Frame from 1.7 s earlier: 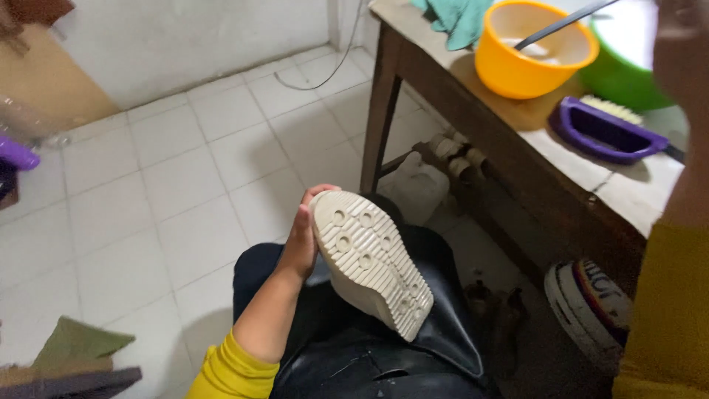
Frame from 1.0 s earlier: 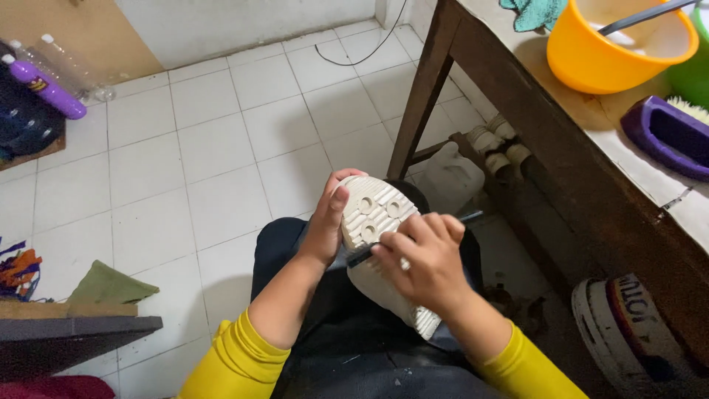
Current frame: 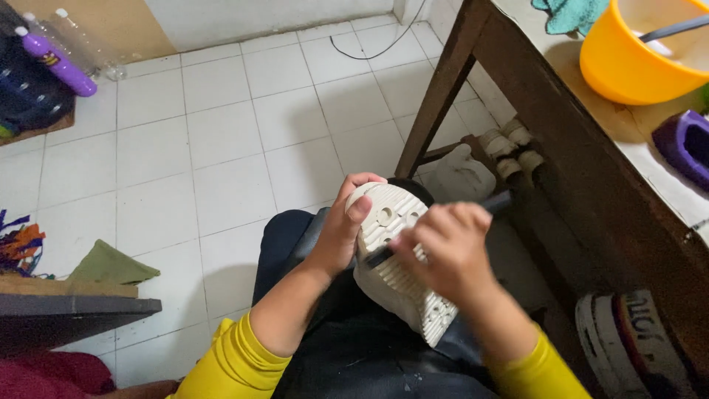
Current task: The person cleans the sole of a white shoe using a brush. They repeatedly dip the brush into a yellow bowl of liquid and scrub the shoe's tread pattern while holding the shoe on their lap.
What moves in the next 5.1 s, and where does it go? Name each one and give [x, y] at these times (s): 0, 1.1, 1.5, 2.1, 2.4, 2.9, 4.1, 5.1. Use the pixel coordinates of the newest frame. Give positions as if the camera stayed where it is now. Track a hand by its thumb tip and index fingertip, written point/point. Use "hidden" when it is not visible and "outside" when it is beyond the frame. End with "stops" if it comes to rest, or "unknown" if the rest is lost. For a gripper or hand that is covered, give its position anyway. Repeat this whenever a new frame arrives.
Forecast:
dark toothbrush: [439, 228] [443, 206] [459, 194] [424, 225] [421, 232] [428, 233] [457, 206] [475, 206]
left hand: [367, 203]/[381, 186] [356, 201]/[379, 185] [346, 200]/[373, 183] [344, 192]/[371, 179] [347, 187]/[370, 176] [350, 190]/[373, 179] [341, 190]/[367, 179] [338, 184]/[363, 175]
right hand: [407, 229]/[419, 238] [412, 208]/[425, 217] [422, 200]/[434, 208] [402, 223]/[414, 231] [399, 225]/[416, 237] [397, 232]/[407, 240] [425, 209]/[438, 218] [435, 209]/[450, 221]

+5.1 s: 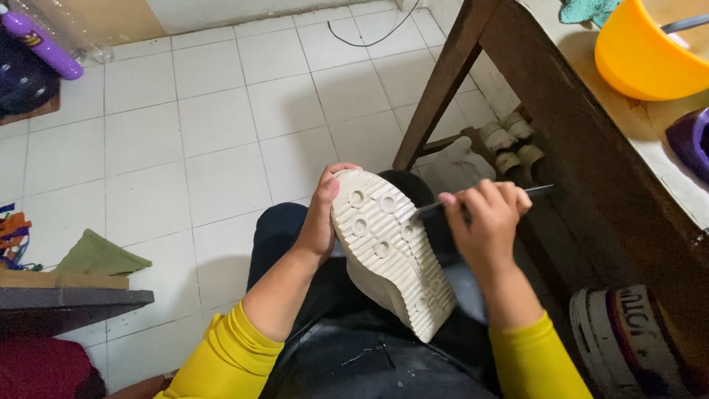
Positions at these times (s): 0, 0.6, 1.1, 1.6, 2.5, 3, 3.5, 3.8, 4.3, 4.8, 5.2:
dark toothbrush: [479, 201] [448, 215] [477, 208] [434, 239] [473, 218] [441, 239] [478, 217] [482, 216] [445, 249] [486, 226] [482, 234]
left hand: [337, 177]/[363, 167] [337, 176]/[359, 167] [339, 178]/[362, 167] [338, 178]/[361, 170] [332, 178]/[357, 168] [331, 177]/[354, 166] [320, 177]/[347, 168] [322, 177]/[349, 168] [324, 175]/[351, 166] [317, 176]/[343, 167] [314, 176]/[341, 169]
right hand: [437, 202]/[452, 215] [413, 212]/[431, 225] [445, 196]/[461, 222] [419, 224]/[430, 244] [448, 206]/[457, 231] [420, 224]/[432, 246] [447, 207]/[458, 233] [453, 206]/[466, 227] [422, 236]/[433, 259] [462, 217]/[469, 238] [452, 223]/[461, 243]

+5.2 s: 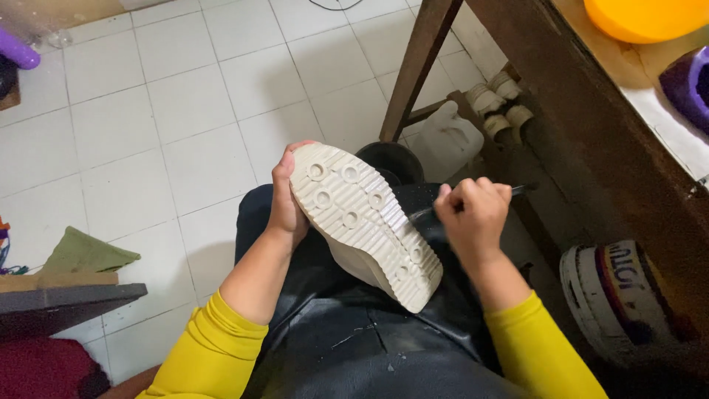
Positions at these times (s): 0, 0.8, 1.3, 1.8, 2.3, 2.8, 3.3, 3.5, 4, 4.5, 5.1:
dark toothbrush: [468, 203] [427, 238] [472, 209] [435, 243] [477, 213] [434, 252] [478, 209] [435, 232] [452, 202] [422, 220] [453, 176]
right hand: [437, 194]/[447, 214] [405, 224]/[419, 241] [442, 201]/[452, 222] [415, 231]/[427, 250] [448, 204]/[458, 224] [416, 236]/[430, 257] [449, 201]/[457, 220] [414, 220]/[425, 240] [419, 194]/[429, 215] [382, 213]/[402, 234] [420, 163]/[432, 185]

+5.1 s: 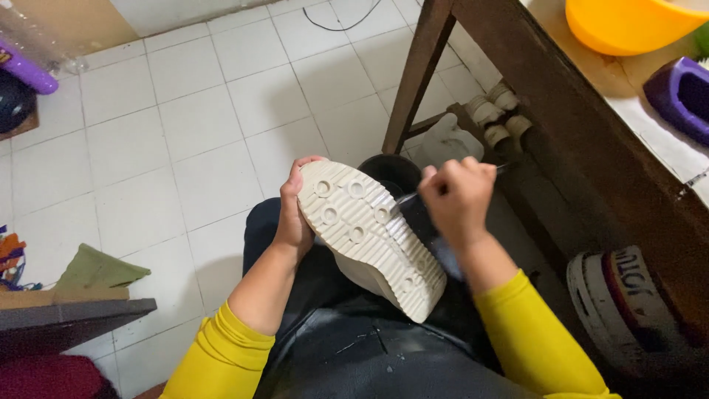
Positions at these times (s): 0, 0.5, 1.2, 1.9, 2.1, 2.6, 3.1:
white shoe: [370, 238] [367, 241] [366, 247] [371, 249] [364, 245] [369, 249] [371, 255]
dark toothbrush: [451, 187] [403, 204] [386, 204] [429, 170] [387, 220] [436, 171] [426, 170]
left hand: [293, 171]/[323, 160] [302, 174]/[329, 160] [307, 190]/[333, 169] [306, 195]/[333, 171] [309, 192]/[335, 170] [300, 200]/[333, 175] [302, 212]/[334, 177]
right hand: [419, 176]/[431, 197] [379, 184]/[394, 206] [355, 186]/[375, 214] [399, 165]/[411, 186] [360, 198]/[379, 225] [406, 159]/[421, 182] [388, 154]/[410, 178]

